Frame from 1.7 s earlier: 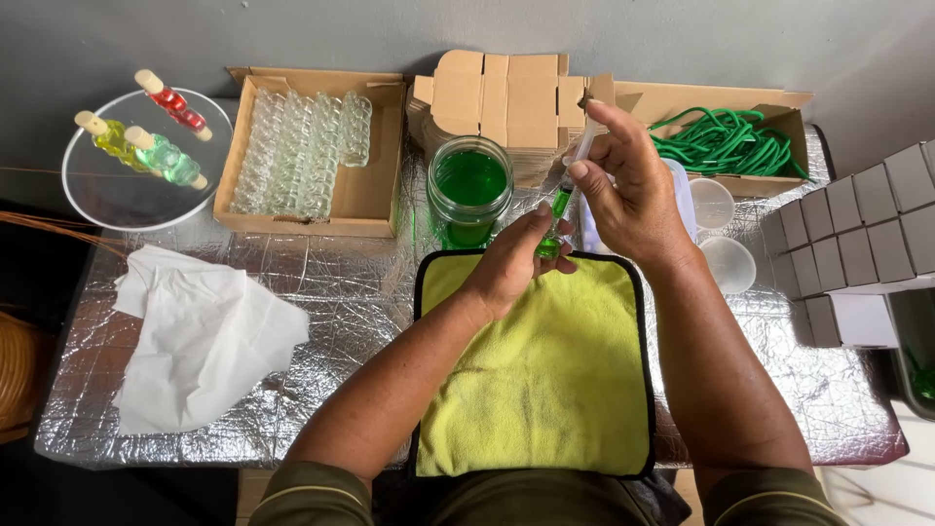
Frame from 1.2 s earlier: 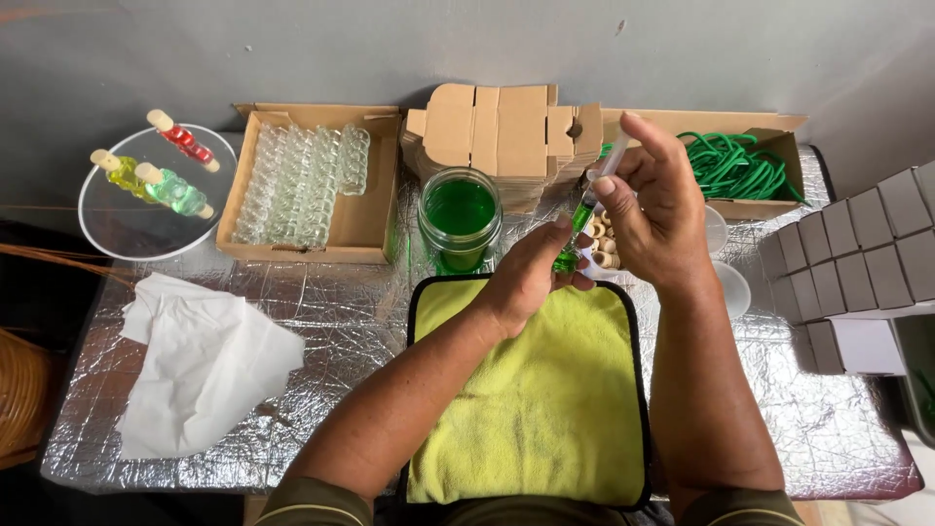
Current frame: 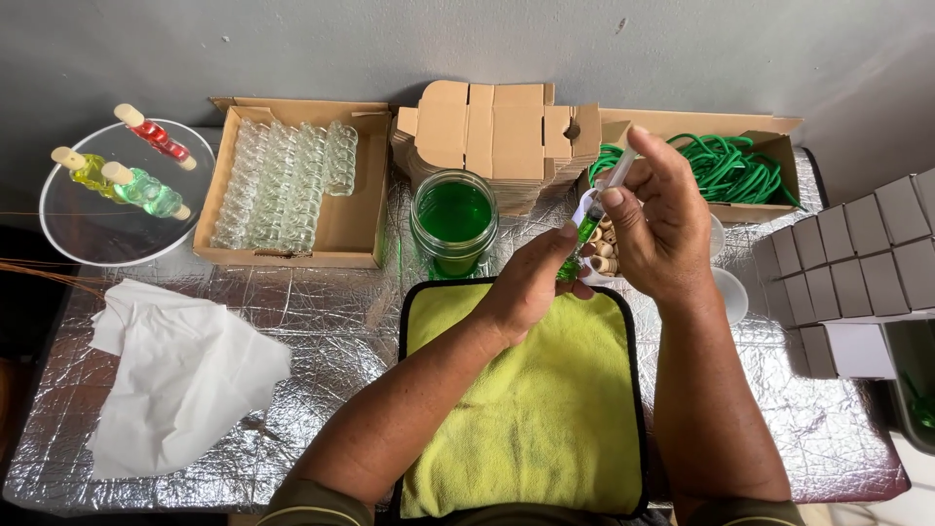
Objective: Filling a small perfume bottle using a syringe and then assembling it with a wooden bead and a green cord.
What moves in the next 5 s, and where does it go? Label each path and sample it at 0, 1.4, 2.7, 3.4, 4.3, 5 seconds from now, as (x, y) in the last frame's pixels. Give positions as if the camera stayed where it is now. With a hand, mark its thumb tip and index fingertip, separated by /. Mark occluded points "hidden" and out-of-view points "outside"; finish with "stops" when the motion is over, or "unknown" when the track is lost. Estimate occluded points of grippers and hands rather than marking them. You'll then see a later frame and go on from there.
right hand: (618, 192)/(642, 135) (613, 198)/(661, 129) (608, 198)/(627, 147) (611, 198)/(671, 129) (607, 201)/(655, 136) (612, 199)/(640, 146)

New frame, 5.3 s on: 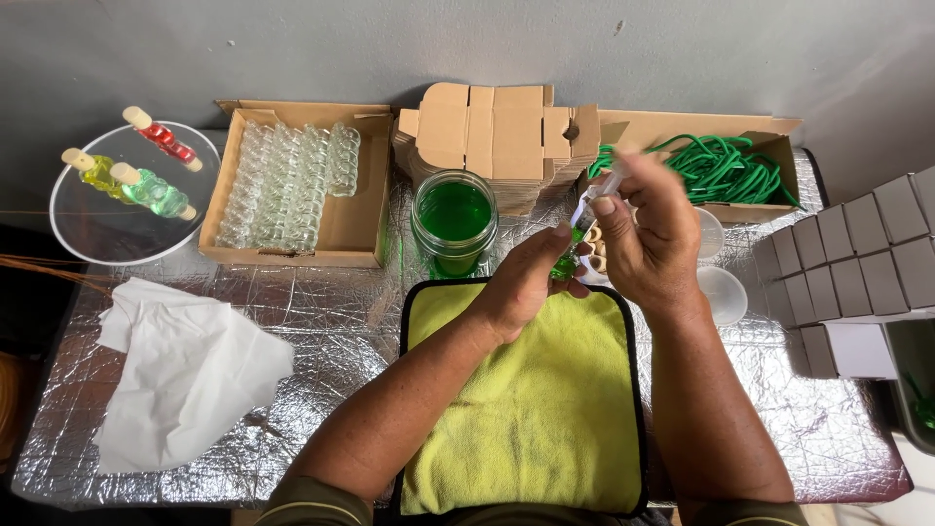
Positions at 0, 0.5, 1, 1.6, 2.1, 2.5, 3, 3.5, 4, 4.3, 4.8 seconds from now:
right hand: (597, 198)/(621, 153) (594, 195)/(645, 131) (598, 200)/(613, 155) (594, 200)/(607, 158) (596, 199)/(606, 160) (596, 197)/(623, 148) (594, 198)/(601, 162) stops

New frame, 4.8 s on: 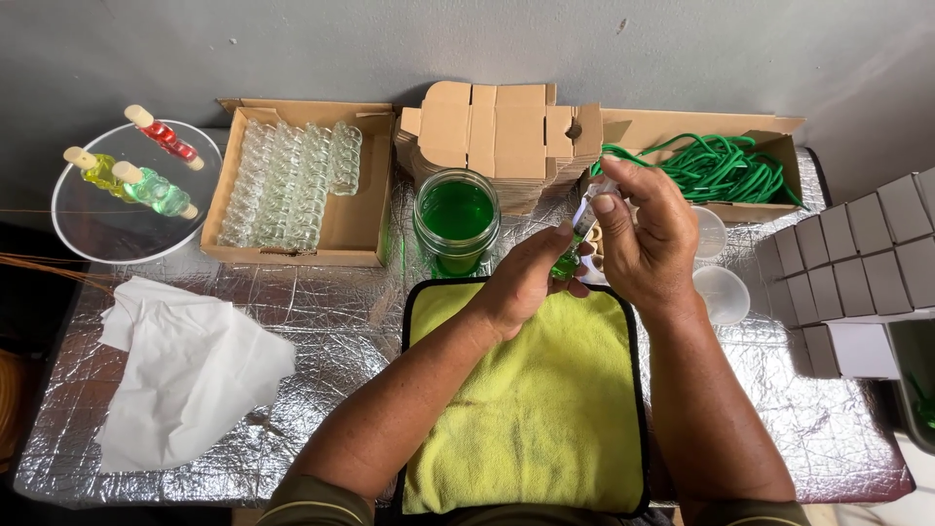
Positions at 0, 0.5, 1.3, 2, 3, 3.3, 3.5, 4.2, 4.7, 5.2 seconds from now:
right hand: (601, 195)/(609, 158) (604, 193)/(639, 140) (604, 193)/(637, 141) (609, 194)/(625, 149) (602, 196)/(610, 157) (603, 194)/(620, 147) (600, 196)/(603, 163) (599, 195)/(605, 159) (603, 194)/(628, 146) (603, 194)/(608, 159)

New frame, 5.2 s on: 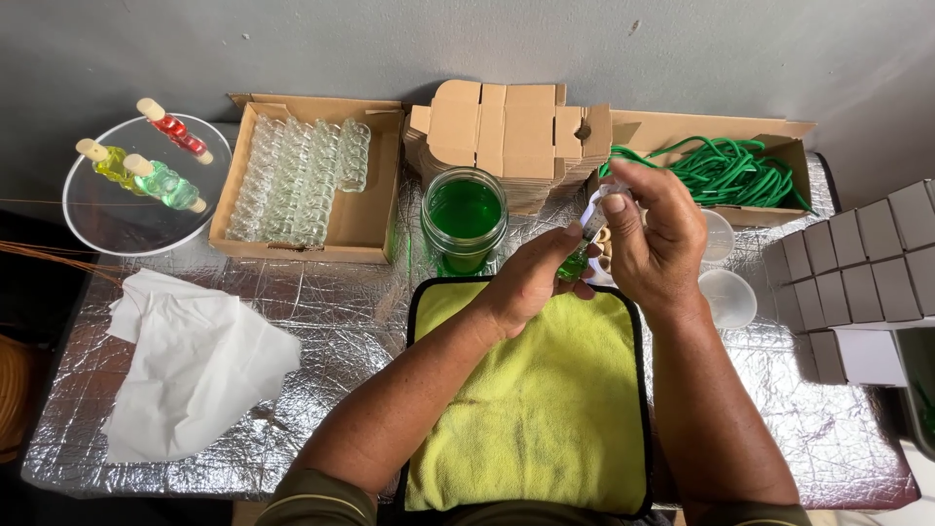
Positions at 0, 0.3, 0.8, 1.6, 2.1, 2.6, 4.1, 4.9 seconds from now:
left hand: (583, 221)/(599, 249) (583, 221)/(599, 248) (582, 221)/(597, 249) (579, 220)/(597, 250) (581, 218)/(598, 249) (583, 222)/(599, 250) (574, 227)/(593, 249) (594, 284)/(597, 258)
right hand: (613, 195)/(619, 159) (616, 195)/(629, 155) (610, 195)/(616, 163) (614, 195)/(616, 163) (617, 197)/(641, 149) (613, 195)/(640, 146) (599, 205)/(608, 177) (599, 207)/(604, 183)

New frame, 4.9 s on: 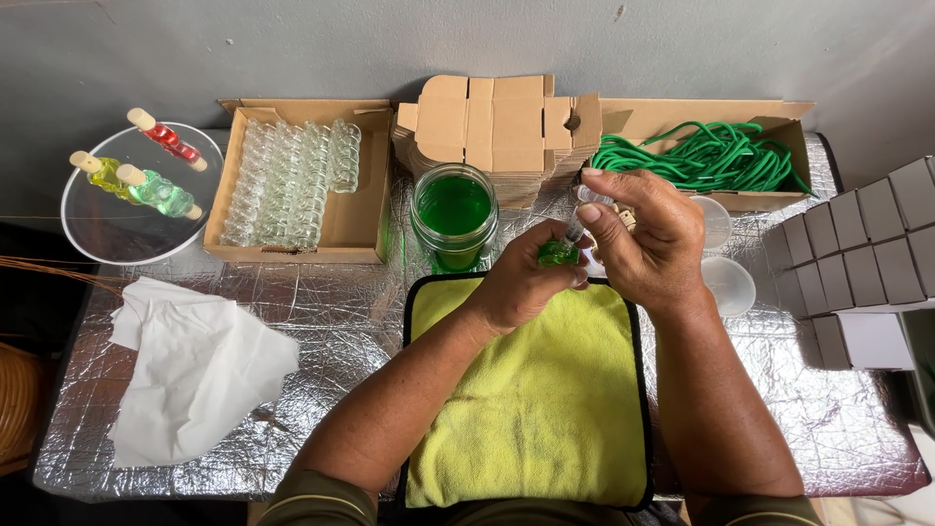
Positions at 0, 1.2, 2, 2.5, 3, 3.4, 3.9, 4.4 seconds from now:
clear plastic syringe: (581, 213) (578, 219) (580, 220) (576, 267) (591, 303) (597, 319) (588, 306) (582, 310)
small glass bottle of green perfume: (557, 254) (556, 256) (556, 257) (554, 300) (565, 326) (571, 335) (562, 317) (560, 318)
left hand: (584, 276)/(586, 250) (589, 275)/(586, 254) (588, 276)/(587, 256) (581, 323)/(582, 298) (590, 347)/(583, 319) (593, 354)/(580, 326) (581, 339)/(574, 307) (570, 333)/(570, 306)
right hand: (582, 199)/(586, 174) (577, 201)/(581, 177) (582, 203)/(585, 176) (570, 255)/(569, 222) (596, 285)/(594, 252) (599, 309)/(603, 275) (591, 301)/(593, 271) (586, 306)/(585, 277)

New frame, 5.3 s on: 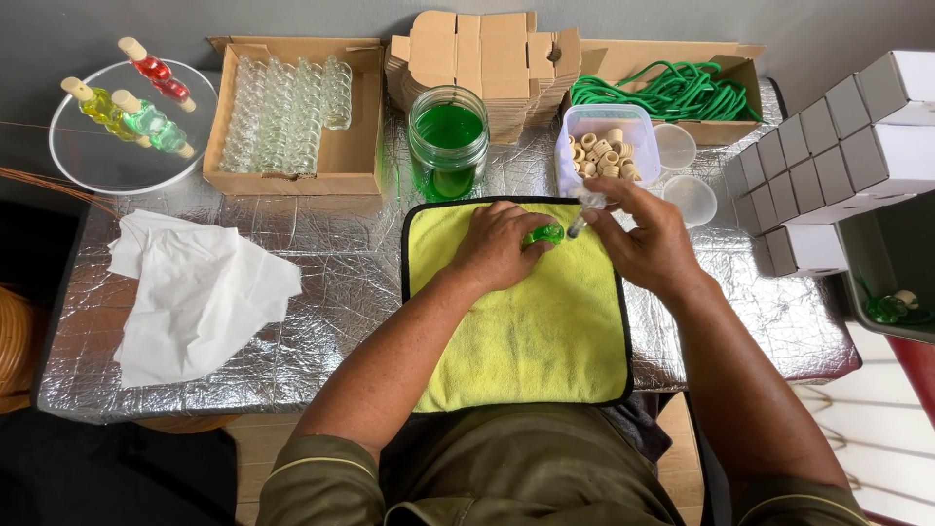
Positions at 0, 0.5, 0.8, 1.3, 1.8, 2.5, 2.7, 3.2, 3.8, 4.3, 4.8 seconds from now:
clear plastic syringe: (586, 213) (758, 125) (714, 121) (670, 141) hidden hidden hidden hidden hidden hidden hidden
right hand: (589, 211)/(587, 183) (747, 128)/(763, 103) (701, 128)/(713, 103) (664, 147)/(660, 125) (706, 163)/(703, 152) (668, 224)/(675, 214) (669, 221)/(669, 217) (672, 223)/(674, 218) (678, 213)/(674, 211) (682, 225)/(678, 215) (698, 212)/(698, 203)

